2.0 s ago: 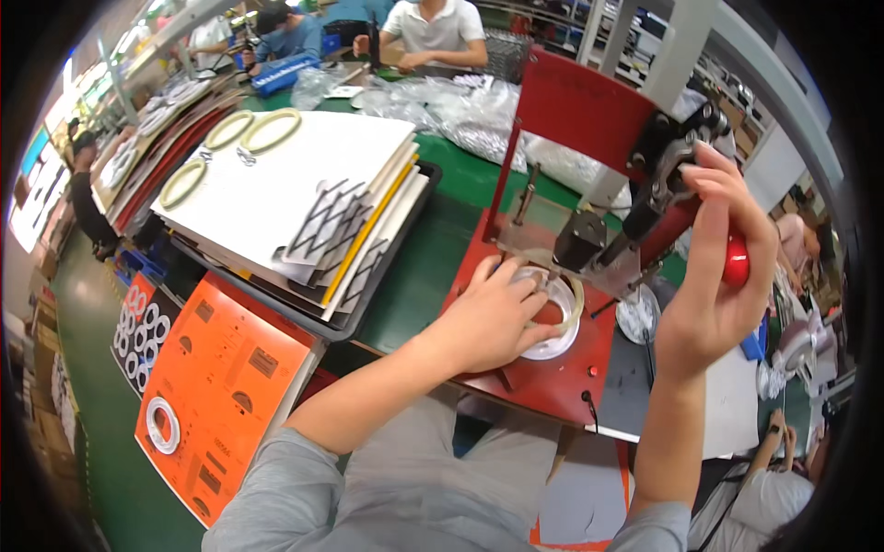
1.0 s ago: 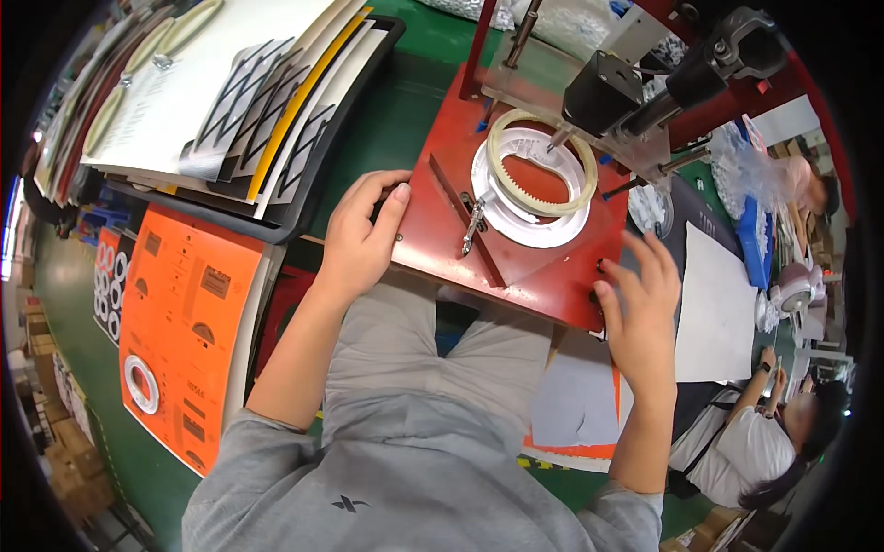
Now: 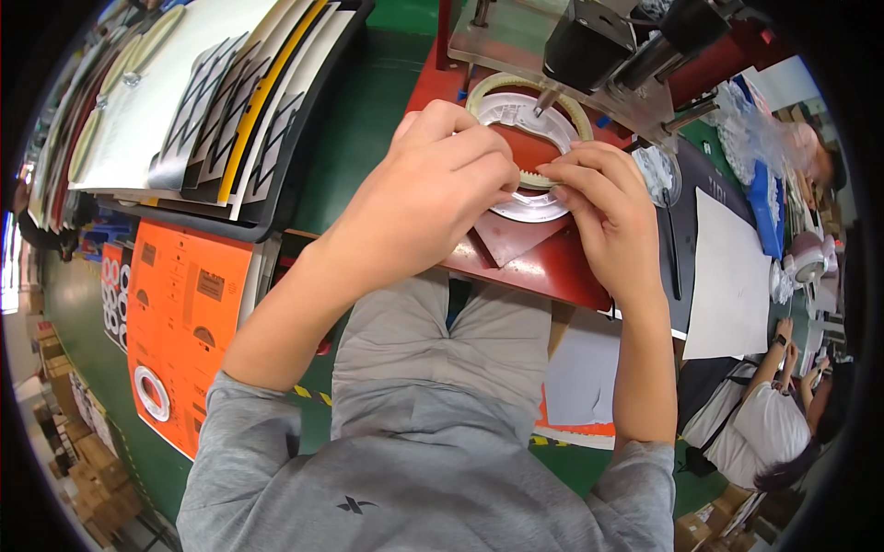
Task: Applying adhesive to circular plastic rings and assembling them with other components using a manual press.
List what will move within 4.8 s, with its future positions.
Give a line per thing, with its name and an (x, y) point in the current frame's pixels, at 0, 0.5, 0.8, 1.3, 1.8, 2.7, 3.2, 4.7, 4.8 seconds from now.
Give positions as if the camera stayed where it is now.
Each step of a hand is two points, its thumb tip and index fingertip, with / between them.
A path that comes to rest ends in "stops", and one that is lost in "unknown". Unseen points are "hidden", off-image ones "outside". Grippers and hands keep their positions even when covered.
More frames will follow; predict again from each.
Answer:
beige toothed ring with metal clasp: (529, 131) (527, 135) (531, 136) (534, 135) (529, 151) (529, 152) (519, 163) (525, 154) (527, 154)
left hand: (496, 193)/(504, 182) (472, 192)/(471, 181) (470, 191)/(471, 182) (465, 215)/(486, 183) (453, 230)/(480, 188) (476, 142)/(488, 128) (473, 142)/(482, 126) (484, 154)/(462, 116) (488, 158)/(477, 121)
right hand: (559, 193)/(553, 171) (538, 201)/(532, 175) (540, 200)/(537, 176) (548, 198)/(542, 174) (527, 212)/(525, 189) (526, 216)/(513, 187) (529, 156)/(556, 111) (519, 216)/(531, 197) (521, 215)/(530, 195)

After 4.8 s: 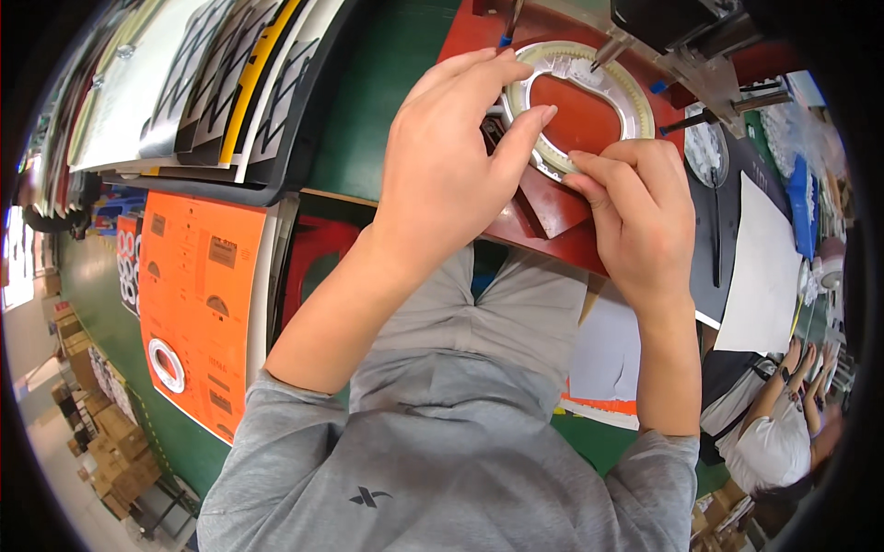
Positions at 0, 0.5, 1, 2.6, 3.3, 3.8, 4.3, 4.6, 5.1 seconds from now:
white plastic ring plate: (575, 116) (575, 116) (575, 116) (564, 212) (762, 282) (767, 286) stops
beige toothed ring with metal clasp: (579, 113) (579, 114) (573, 119) (563, 213) (762, 283) (767, 287) stops
white plastic ring plate: (167, 366) (167, 366) (167, 366) (167, 366) (167, 366) (167, 366) (176, 362) (171, 320) (569, 138)
left hand: (537, 113)/(525, 71) (522, 106)/(537, 87) (528, 108)/(541, 89) (513, 225)/(521, 202) (547, 363)/(544, 356) (360, 293)/(364, 295) (180, 338)/(164, 337) (160, 314)/(161, 304) (544, 215)/(584, 186)
right hand: (571, 181)/(584, 160) (589, 156)/(604, 118) (572, 111)/(623, 77) unknown

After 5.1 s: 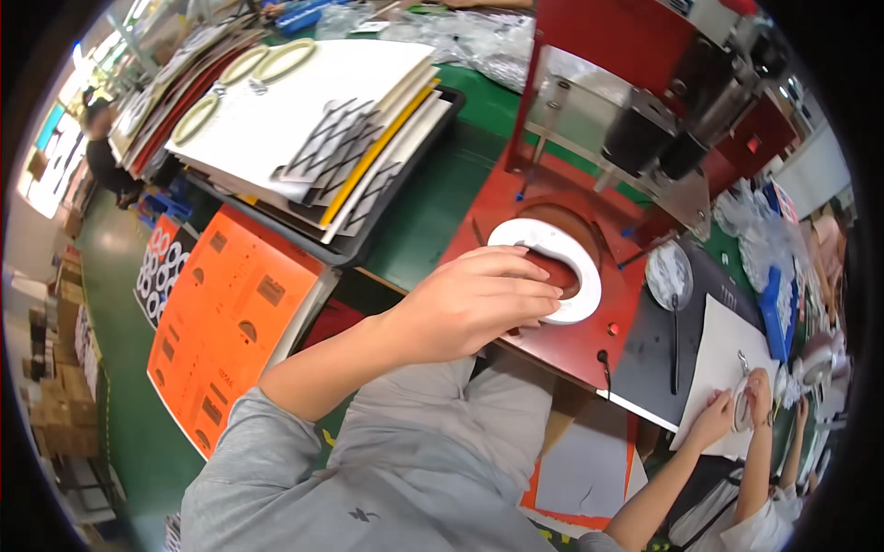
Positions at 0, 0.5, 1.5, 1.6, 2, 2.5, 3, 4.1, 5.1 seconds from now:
white plastic ring plate: (546, 270) (554, 260) stops
beige toothed ring with metal clasp: (285, 59) (285, 59) (350, 150) (363, 159) (463, 342) (496, 372) (521, 374) (529, 382) (497, 337)
left hand: (524, 320)/(551, 302) (514, 300)/(537, 281) (309, 129)/(314, 107) (317, 133)/(323, 110) (422, 318)/(423, 281) (428, 364)/(436, 351) (465, 368)/(474, 343) (479, 375)/(487, 351) (459, 340)/(468, 319)
right hand: (729, 389)/(716, 393) (727, 391)/(717, 398) (708, 373)/(698, 367) (693, 376)/(684, 368) (496, 374)/(498, 352) (519, 375)/(537, 362) (544, 380)/(564, 373) (567, 385)/(568, 382) (625, 353)/(646, 350)

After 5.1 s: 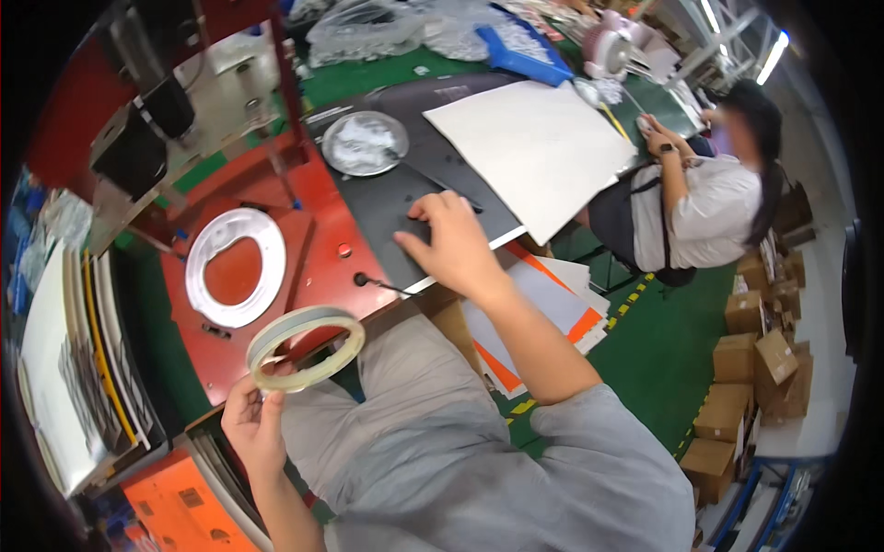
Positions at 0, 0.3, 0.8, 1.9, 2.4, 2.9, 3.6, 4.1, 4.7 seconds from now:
beige toothed ring with metal clasp: (305, 348) (324, 345) (325, 345) (352, 359) (409, 351) (417, 364) (374, 379) (281, 365) (250, 254)
black adhesive brush: (435, 181) (435, 181) (443, 162) (471, 195) (454, 279) (490, 296) (477, 168) (440, 185) (440, 185)
left hand: (280, 389)/(269, 368) (296, 389)/(284, 364) (297, 391)/(283, 366) (283, 377)/(267, 339) (321, 349)/(323, 308) (333, 359)/(331, 327) (299, 400)/(308, 383) (224, 390)/(218, 370) (197, 293)/(192, 294)
right hand: (408, 234)/(421, 211) (432, 212)/(445, 197) (459, 173)/(470, 168) (526, 214)/(503, 213) (528, 278)/(510, 262) (579, 307)/(555, 277) (514, 193)/(501, 185) (442, 208)/(445, 194) (230, 324)/(233, 298)

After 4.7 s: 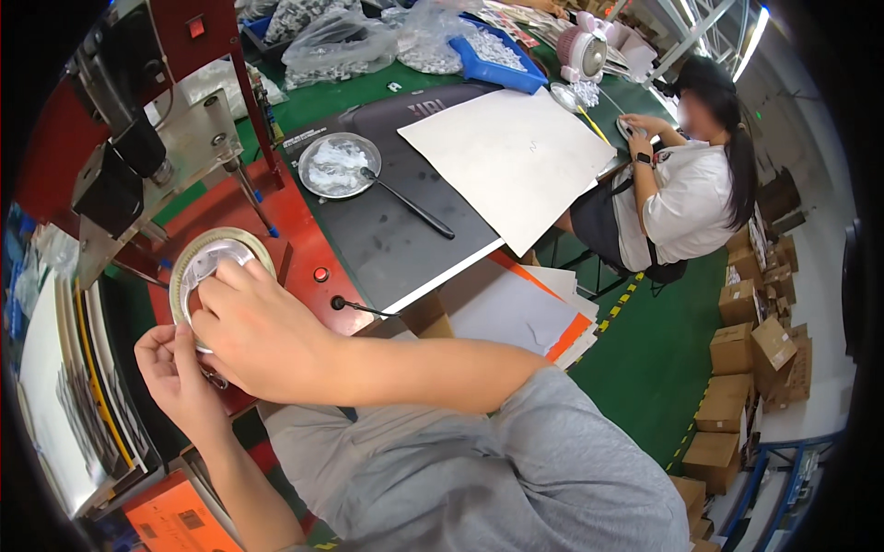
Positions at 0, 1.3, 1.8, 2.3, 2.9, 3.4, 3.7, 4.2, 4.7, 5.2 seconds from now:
left hand: (178, 327)/(173, 328) (248, 292)/(218, 263) (244, 285)/(215, 261) (240, 292)/(217, 272) (181, 369)/(168, 350) (181, 377)/(178, 358) (179, 376)/(170, 357) (215, 354)/(203, 336) (227, 349)/(219, 337) (217, 351)/(210, 343)

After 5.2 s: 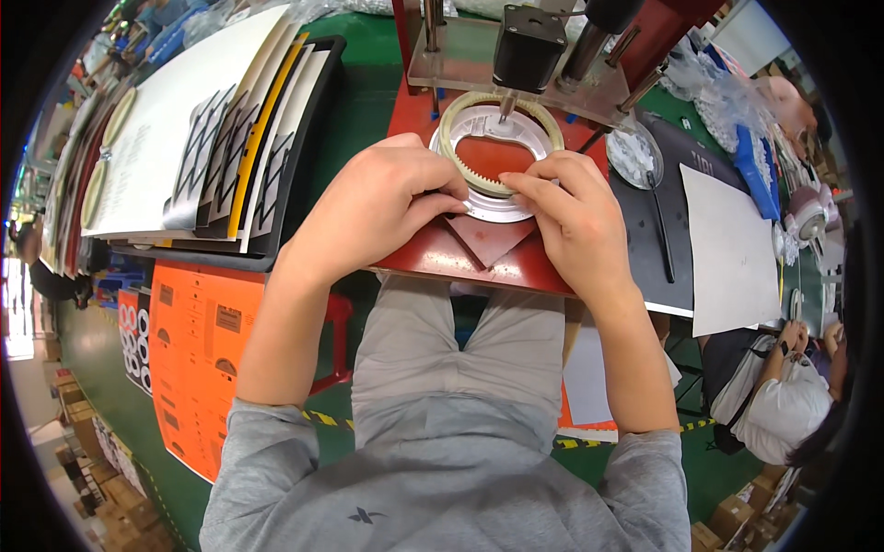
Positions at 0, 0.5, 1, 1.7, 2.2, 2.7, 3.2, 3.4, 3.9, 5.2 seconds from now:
white plastic ring plate: (492, 164) (492, 164) (492, 164) (492, 164) (492, 164) (492, 164) (492, 164) (492, 164) (481, 162) (714, 279)
beige toothed ring with metal clasp: (501, 144) (503, 140) (504, 145) (500, 157) (504, 162) (497, 165) (498, 163) (502, 163) (479, 161) (710, 276)
left hand: (452, 205)/(454, 193) (453, 207)/(455, 195) (447, 231)/(461, 196) (445, 183)/(440, 169) (462, 158)/(462, 132) (456, 154)/(471, 142) (462, 159)/(466, 140) (465, 155)/(459, 132) (438, 145)/(414, 129) (690, 285)/(679, 279)
right hand: (527, 199)/(517, 180) (533, 198)/(519, 177) (537, 209)/(517, 183) (508, 219)/(497, 193) (513, 217)/(498, 195) (517, 189)/(529, 136) (496, 156)/(532, 118) (502, 166)/(535, 128) unknown

